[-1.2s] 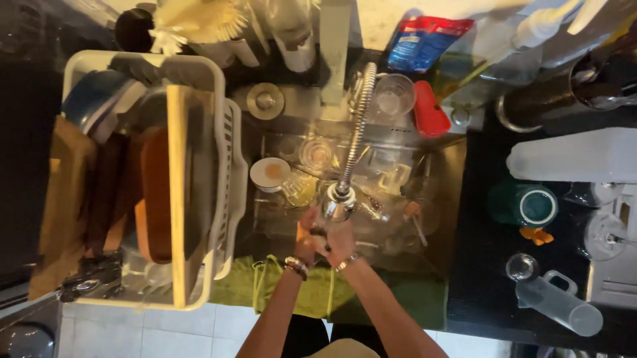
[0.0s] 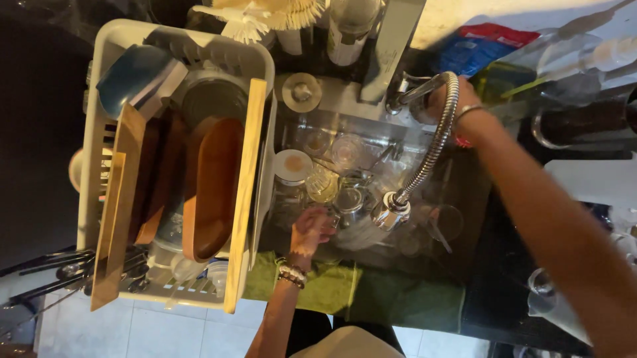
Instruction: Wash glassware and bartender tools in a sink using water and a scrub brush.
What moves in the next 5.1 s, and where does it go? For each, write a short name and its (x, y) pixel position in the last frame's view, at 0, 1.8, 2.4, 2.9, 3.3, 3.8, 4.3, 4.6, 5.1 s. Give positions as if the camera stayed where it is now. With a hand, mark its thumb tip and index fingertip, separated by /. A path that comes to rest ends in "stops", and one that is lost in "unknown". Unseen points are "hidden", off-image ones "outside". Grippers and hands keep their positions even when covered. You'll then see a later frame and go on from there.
dark brown scouring pad: hidden (561, 194) (487, 193) (470, 219) (504, 216) (413, 252) (398, 237) (398, 223) (406, 230)
tall clear glass: hidden (474, 227) (420, 237) (396, 282) (415, 315) (452, 317) (434, 279) (456, 273) (468, 268)
left hand: (323, 215)/(324, 211) (435, 214)/(437, 202) (389, 203)/(397, 211) (374, 257)/(368, 227) (384, 248)/(391, 242) (390, 247)/(392, 236) (400, 215)/(401, 214) (403, 200)/(404, 200) (414, 218)/(420, 208)
right hand: (432, 109)/(436, 104) (608, 207)/(591, 184) (525, 200)/(510, 183) (509, 223)/(491, 200) (553, 216)/(528, 193) (460, 266)/(434, 251) (415, 286)/(401, 247) (399, 260)/(400, 224) (402, 238)/(404, 229)

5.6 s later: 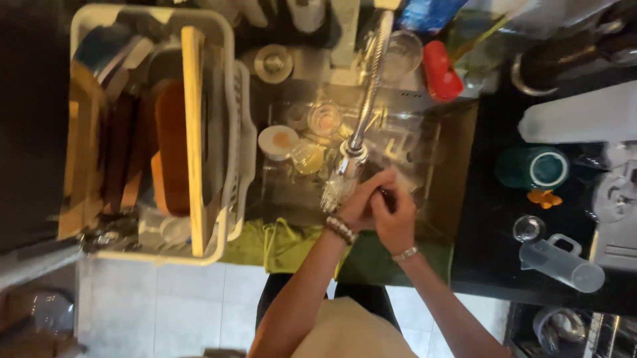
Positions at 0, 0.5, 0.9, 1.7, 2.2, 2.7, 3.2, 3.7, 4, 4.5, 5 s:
dark brown scouring pad: (388, 197) (405, 180) (414, 171) (365, 202) (406, 190) (437, 215) (427, 211) (417, 210) (415, 211) (416, 216) (408, 222)
tall clear glass: (398, 184) (338, 192) (385, 180) (397, 144) stops
small clear drinking glass: hidden hidden hidden (337, 188) (337, 192) (336, 193) (341, 182) (339, 178) (337, 173) (341, 178) (347, 175)
left hand: (380, 173)/(393, 173) (347, 190)/(350, 192) (379, 171)/(386, 166) (344, 183)/(348, 179) (336, 184)/(343, 181) (320, 174)/(345, 179) (319, 164)/(357, 176) (320, 159)/(355, 177) (319, 153)/(354, 172) (355, 189)/(330, 167) (337, 170)/(345, 158)
right hand: (376, 191)/(380, 187) (419, 177)/(428, 179) (422, 160)/(428, 165) (360, 191)/(361, 185) (418, 178)/(419, 168) (449, 194)/(451, 188) (440, 193)/(442, 187) (433, 196)/(433, 190) (432, 196)/(433, 191) (432, 201)/(432, 196) (421, 208)/(422, 203)

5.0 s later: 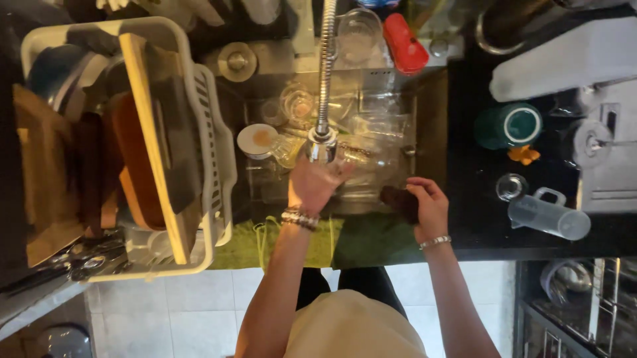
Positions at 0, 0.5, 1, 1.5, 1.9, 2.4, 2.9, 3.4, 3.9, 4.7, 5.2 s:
dark brown scouring pad: (400, 202) (393, 210) (406, 219) (419, 211) (417, 206) (414, 201) (393, 169) (392, 168) (425, 151) (406, 170) (407, 159)
tall clear glass: (378, 127) (378, 127) (378, 127) (382, 112) (350, 132) (341, 118) (336, 100) hidden hidden hidden hidden
small clear drinking glass: (328, 164) (402, 146) (479, 155) (479, 161) stops
tall textured glass: (360, 156) (360, 156) (360, 156) (360, 156) (360, 156) (360, 156) (360, 156) (370, 149) (358, 162) (335, 195) (375, 178)
left hand: (318, 160)/(325, 147) (418, 156)/(411, 132) (464, 167)/(469, 124) (384, 134)/(373, 101) (337, 118)/(351, 126) (352, 114)/(323, 105) (359, 120)/(329, 102) (370, 168)/(363, 126) (339, 167)/(334, 151) (321, 183)/(340, 184) (359, 175)/(369, 163)
right hand: (411, 187)/(411, 181) (405, 200)/(406, 195) (417, 208)/(417, 203) (432, 198)/(431, 192) (432, 194)/(430, 188) (430, 187)/(428, 181) (382, 146)/(392, 138) (397, 134)/(394, 143) (429, 118)/(421, 125) (413, 155)/(419, 146) (423, 131)/(420, 125)

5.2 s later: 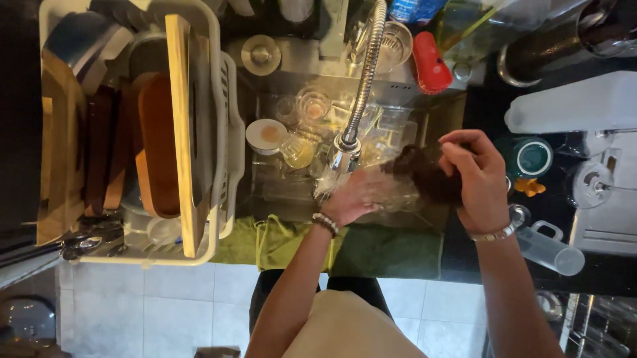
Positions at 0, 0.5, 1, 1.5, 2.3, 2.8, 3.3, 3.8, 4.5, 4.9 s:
dark brown scouring pad: (426, 174) (362, 184) (360, 188) (355, 189) (346, 193) (383, 190) (370, 209) (402, 204) (373, 177) (407, 166)
tall textured glass: (383, 191) (372, 182) (369, 182) (374, 176) (331, 179) (293, 196) (285, 183) stops
short clear glass cup: hidden hidden hidden hidden hidden hidden hidden (328, 190) (351, 170) (363, 169)
left hand: (368, 185)/(378, 176) (361, 166)/(366, 175) (350, 183)/(355, 173) (363, 189)/(366, 165) (331, 177)/(344, 179) (297, 185)/(273, 191) (323, 184)/(324, 174) (315, 175)/(347, 183) (359, 176)/(363, 154) (355, 172)/(359, 161)
right hand: (446, 148)/(443, 142) (389, 206)/(359, 190) (364, 208)/(357, 185) (356, 197)/(355, 182) (344, 194)/(343, 185) (376, 170)/(384, 162) (374, 188)/(365, 186) (421, 190)/(403, 185) (378, 159)/(369, 157) (405, 153)/(418, 159)

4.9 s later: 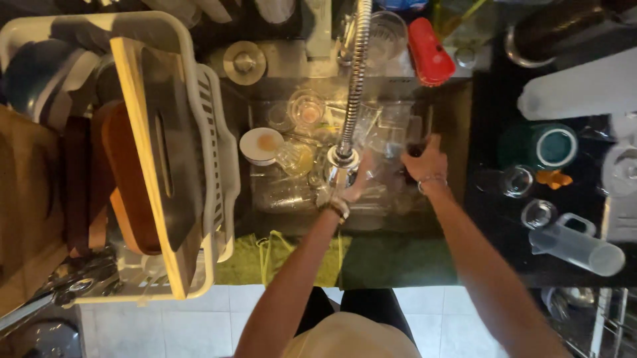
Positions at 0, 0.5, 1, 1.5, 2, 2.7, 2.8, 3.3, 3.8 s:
dark brown scouring pad: (411, 161) (402, 170) (349, 200) (345, 198) (363, 174) hidden hidden hidden (386, 180)
short clear glass cup: (365, 167) (376, 168) (283, 187) (293, 195) (335, 181) (326, 166) (324, 161) (323, 152) (311, 140)
left hand: (357, 171)/(360, 159) (364, 185)/(366, 166) (279, 180)/(262, 173) (281, 187)/(282, 183) (330, 160)/(344, 159) (328, 155)/(331, 160) (333, 152)/(332, 157) (336, 143)/(333, 152) (324, 145)/(313, 126)
right hand: (408, 148)/(423, 152) (394, 171)/(393, 152) (346, 183)/(329, 170) (355, 167)/(339, 175) (372, 199)/(360, 174) (360, 188)/(368, 182) (359, 189)/(368, 185) (356, 189)/(360, 192) (401, 172)/(399, 175)

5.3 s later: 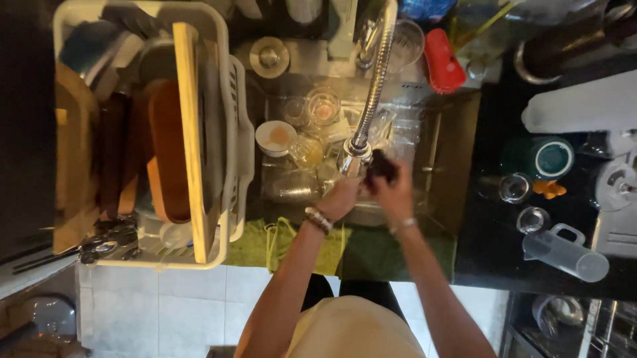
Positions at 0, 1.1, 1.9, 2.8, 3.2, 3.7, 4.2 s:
dark brown scouring pad: (381, 169) (398, 51) stops
small dark metal pitcher: hidden (331, 189) (331, 190) (337, 181) (346, 176) (342, 187) (336, 181)
left hand: (357, 183)/(360, 181) (324, 206)/(309, 187) (339, 220)/(323, 170) (309, 173)/(317, 165) (313, 167)/(324, 165) (291, 167)/(311, 172) (290, 171)/(305, 176)
right hand: (381, 172)/(386, 160) (346, 169)/(347, 165) (353, 180)/(357, 182) (351, 190)/(359, 198) (366, 181)/(365, 190) (360, 187)/(365, 199) (353, 186)/(361, 198)

